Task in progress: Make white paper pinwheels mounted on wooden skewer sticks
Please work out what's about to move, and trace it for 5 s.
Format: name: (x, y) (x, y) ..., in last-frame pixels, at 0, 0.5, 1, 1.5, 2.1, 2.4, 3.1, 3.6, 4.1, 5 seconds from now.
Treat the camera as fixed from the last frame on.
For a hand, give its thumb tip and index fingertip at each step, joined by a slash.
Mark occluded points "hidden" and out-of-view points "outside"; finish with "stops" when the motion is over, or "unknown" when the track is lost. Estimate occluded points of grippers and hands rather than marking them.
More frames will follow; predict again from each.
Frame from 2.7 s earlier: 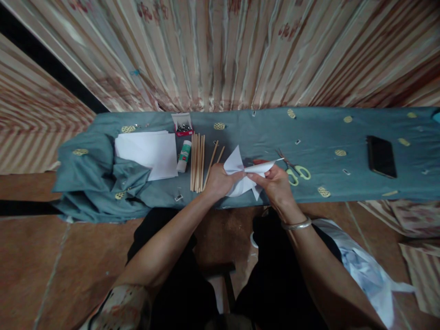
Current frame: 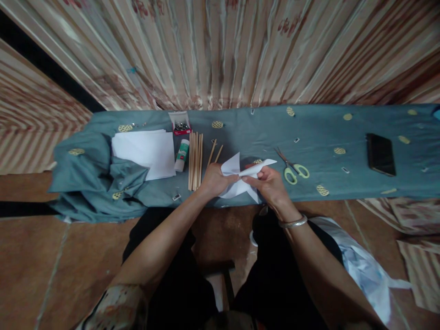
white paper pinwheel: (240, 176) (241, 173) (242, 174) (242, 172) (242, 172) (240, 175) (252, 184) (240, 197) (241, 204) (234, 208)
left hand: (239, 177)/(232, 181) (242, 175)/(237, 175) (242, 176)/(237, 177) (242, 176)/(240, 173) (242, 175)/(239, 172) (243, 179)/(239, 174) (233, 196)/(229, 157) (227, 195)/(236, 192) (224, 193)/(235, 198) (227, 201)/(231, 204)
right hand: (239, 179)/(247, 170) (242, 175)/(248, 167) (242, 176)/(248, 168) (243, 173)/(247, 165) (243, 175)/(249, 168) (243, 178)/(249, 168) (260, 191)/(260, 177) (249, 201)/(245, 184) (246, 205)/(240, 186) (235, 209)/(230, 197)

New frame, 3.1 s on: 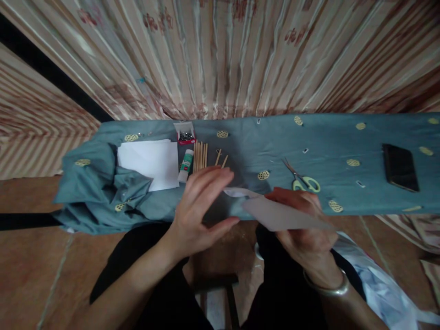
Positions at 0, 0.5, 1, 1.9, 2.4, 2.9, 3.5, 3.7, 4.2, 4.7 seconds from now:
white paper pinwheel: (260, 204) (246, 218) (248, 226) (240, 228) (276, 183) (265, 202) (283, 217) (284, 220) (281, 224) (277, 226)
wooden skewer stick: (224, 162) (224, 162) (224, 162) (224, 162) (224, 162) (227, 171) (287, 203) (300, 213) (311, 223) (311, 223)
left hand: (239, 216)/(236, 177) (232, 214)/(242, 211) (229, 212)/(241, 217) (232, 218)/(236, 222) (222, 182)/(222, 160) (220, 174)/(224, 167) (261, 204)/(256, 196) (264, 212)/(256, 203) (267, 214)/(259, 210) (267, 217)/(255, 211)
right hand: (268, 211)/(269, 197) (256, 222)/(252, 206) (253, 225)/(247, 207) (240, 229)/(236, 217) (281, 185)/(286, 181) (276, 207)/(276, 202) (298, 226)/(301, 214) (298, 224)/(301, 214) (297, 226)/(296, 216) (298, 228)/(293, 216)

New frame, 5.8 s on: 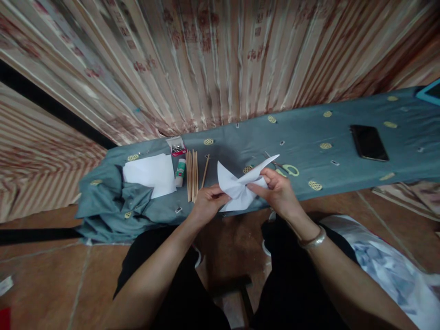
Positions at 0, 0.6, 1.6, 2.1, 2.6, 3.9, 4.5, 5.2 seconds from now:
white paper pinwheel: (243, 187) (238, 184) (237, 184) (237, 188) (236, 189) (235, 190) (235, 191) (247, 175)
left hand: (234, 198)/(235, 192) (235, 196)/(232, 189) (237, 184)/(232, 183) (238, 188)/(232, 190) (235, 190)/(230, 187) (232, 192)/(228, 188) (233, 193)/(230, 190) (217, 197)/(222, 192)
right hand: (246, 185)/(249, 176) (240, 185)/(243, 176) (240, 185)/(242, 184) (238, 191)/(239, 187) (237, 191)/(238, 187) (234, 193)/(235, 189) (234, 193)/(234, 189) (249, 176)/(249, 176)

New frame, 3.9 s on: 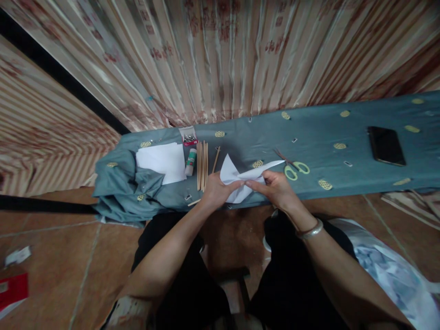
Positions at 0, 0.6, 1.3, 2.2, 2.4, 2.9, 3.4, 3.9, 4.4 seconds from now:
white paper pinwheel: (245, 182) (245, 182) (259, 168) (245, 138) (250, 139) (251, 140) (255, 144) (248, 138) (245, 138)
wooden skewer stick: (196, 202) (195, 204) hidden (229, 176) (235, 177) (237, 179) (238, 184) (236, 177) (238, 174)
left hand: (242, 183)/(238, 179) (242, 184)/(239, 182) (227, 186)/(231, 183) (235, 176)/(230, 170) (240, 177)/(235, 170) (243, 181)/(238, 173) (243, 183)/(239, 175) (241, 180)/(236, 171) (242, 182)/(238, 171)
right hand: (245, 183)/(245, 181) (245, 183)/(244, 180) (261, 168)/(261, 168) (269, 152)/(264, 154) (260, 157)/(260, 160) (257, 159)/(256, 167) (280, 144)/(275, 140) (267, 154)/(268, 157) (260, 159)/(259, 164)

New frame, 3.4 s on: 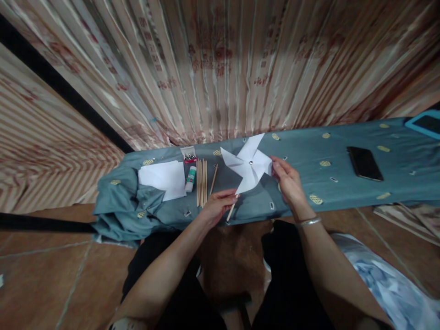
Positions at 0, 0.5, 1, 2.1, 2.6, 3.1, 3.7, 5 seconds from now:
white paper pinwheel: (250, 163) (244, 158) (241, 158) (242, 158) (242, 160) (245, 161) (238, 158) (236, 158)
wooden skewer stick: (236, 200) (234, 193) (236, 191) (236, 194) (236, 194) (238, 195) (235, 189) (234, 191)
right hand: (272, 164)/(268, 159) (261, 172)/(262, 175) (255, 177)/(255, 181) (240, 183)/(243, 191) (282, 164)/(284, 165) (270, 166)/(272, 166) (256, 173)/(259, 174) (238, 181)/(242, 186)

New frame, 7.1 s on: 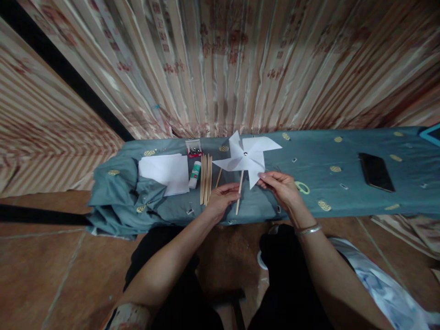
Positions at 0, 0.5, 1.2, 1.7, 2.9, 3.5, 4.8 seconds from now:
right hand: (259, 176)/(259, 178) (254, 179)/(255, 181) (248, 182)/(250, 186) (251, 182)/(251, 187) (275, 168)/(275, 169) (271, 170)/(269, 175) (255, 176)/(253, 181)

